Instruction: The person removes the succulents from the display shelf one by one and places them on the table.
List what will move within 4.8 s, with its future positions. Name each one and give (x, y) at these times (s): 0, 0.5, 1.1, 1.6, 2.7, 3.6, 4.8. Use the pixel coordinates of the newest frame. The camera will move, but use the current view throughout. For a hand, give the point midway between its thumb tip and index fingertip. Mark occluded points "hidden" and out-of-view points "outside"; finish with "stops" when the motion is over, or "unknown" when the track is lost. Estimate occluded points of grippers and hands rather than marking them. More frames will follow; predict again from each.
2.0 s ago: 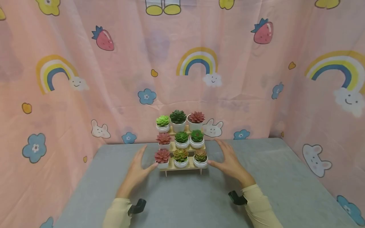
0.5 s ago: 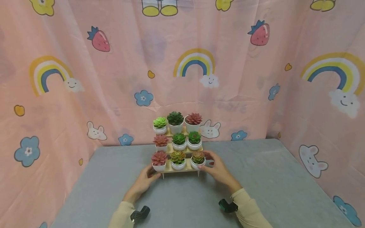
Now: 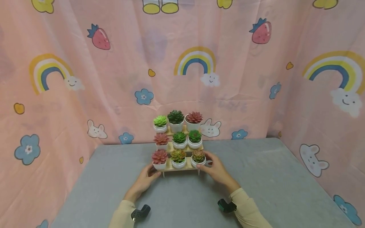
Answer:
small orange-green succulent in round white pot: (198, 158) (200, 158) (212, 153) (215, 157) (215, 162) stops
right hand: (203, 157) (205, 157) (216, 151) (220, 155) (219, 161) (220, 152) (192, 159)

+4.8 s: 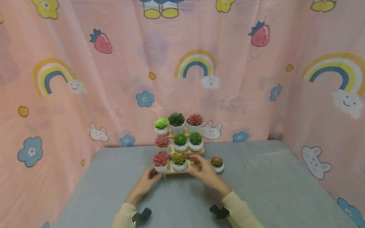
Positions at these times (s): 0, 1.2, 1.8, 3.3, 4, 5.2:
yellow-green succulent in round white pot: (180, 161) (180, 160) (193, 163) (228, 151) (235, 154) (236, 162)
right hand: (192, 161) (186, 160) (198, 162) (232, 150) (239, 153) (240, 161)

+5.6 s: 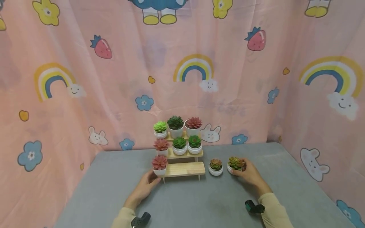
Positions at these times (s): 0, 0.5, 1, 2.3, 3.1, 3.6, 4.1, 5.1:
red succulent in angular white pot: (160, 165) (160, 165) (160, 165) (160, 165) (161, 166) (167, 169) (185, 170) (218, 156)
right hand: (240, 164) (239, 156) (220, 155) (169, 163) (169, 164) (174, 167) (191, 168) (225, 155)

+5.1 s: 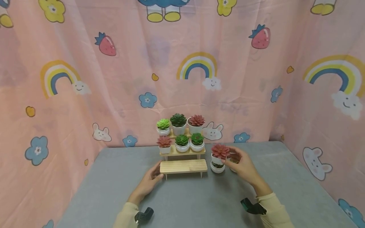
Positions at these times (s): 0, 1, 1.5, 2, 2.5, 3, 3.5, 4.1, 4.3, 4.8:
red succulent in angular white pot: (220, 154) (244, 148) (253, 150) (255, 159) (256, 162) stops
right hand: (227, 153) (252, 146) (261, 149) (263, 159) (262, 163) (262, 161) (263, 153) (256, 149) (252, 149) (240, 152)

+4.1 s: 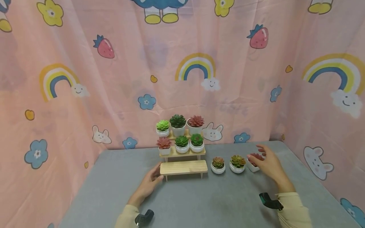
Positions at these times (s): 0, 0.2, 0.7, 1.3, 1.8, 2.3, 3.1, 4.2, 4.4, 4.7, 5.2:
green succulent in round white pot: (197, 142) (197, 142) (197, 142) (197, 142) (197, 142) (197, 142) (197, 142) (199, 143) (199, 144) (200, 145) (203, 151)
right hand: (256, 149) (252, 149) (240, 152) (224, 156) (215, 147) (206, 142) (203, 142) (204, 143) (204, 143) (205, 144) (207, 150)

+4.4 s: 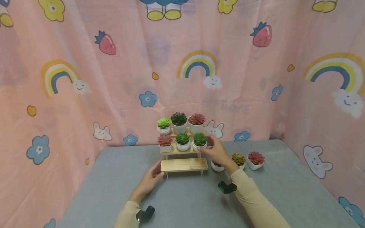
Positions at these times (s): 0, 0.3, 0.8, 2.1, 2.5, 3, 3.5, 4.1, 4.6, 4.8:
green succulent in round white pot: (200, 142) (201, 143) (203, 149) (219, 170) (221, 175) (222, 179) stops
right hand: (205, 141) (206, 142) (208, 148) (224, 168) (226, 173) (227, 176) (229, 177) (230, 178) (230, 175) (232, 173)

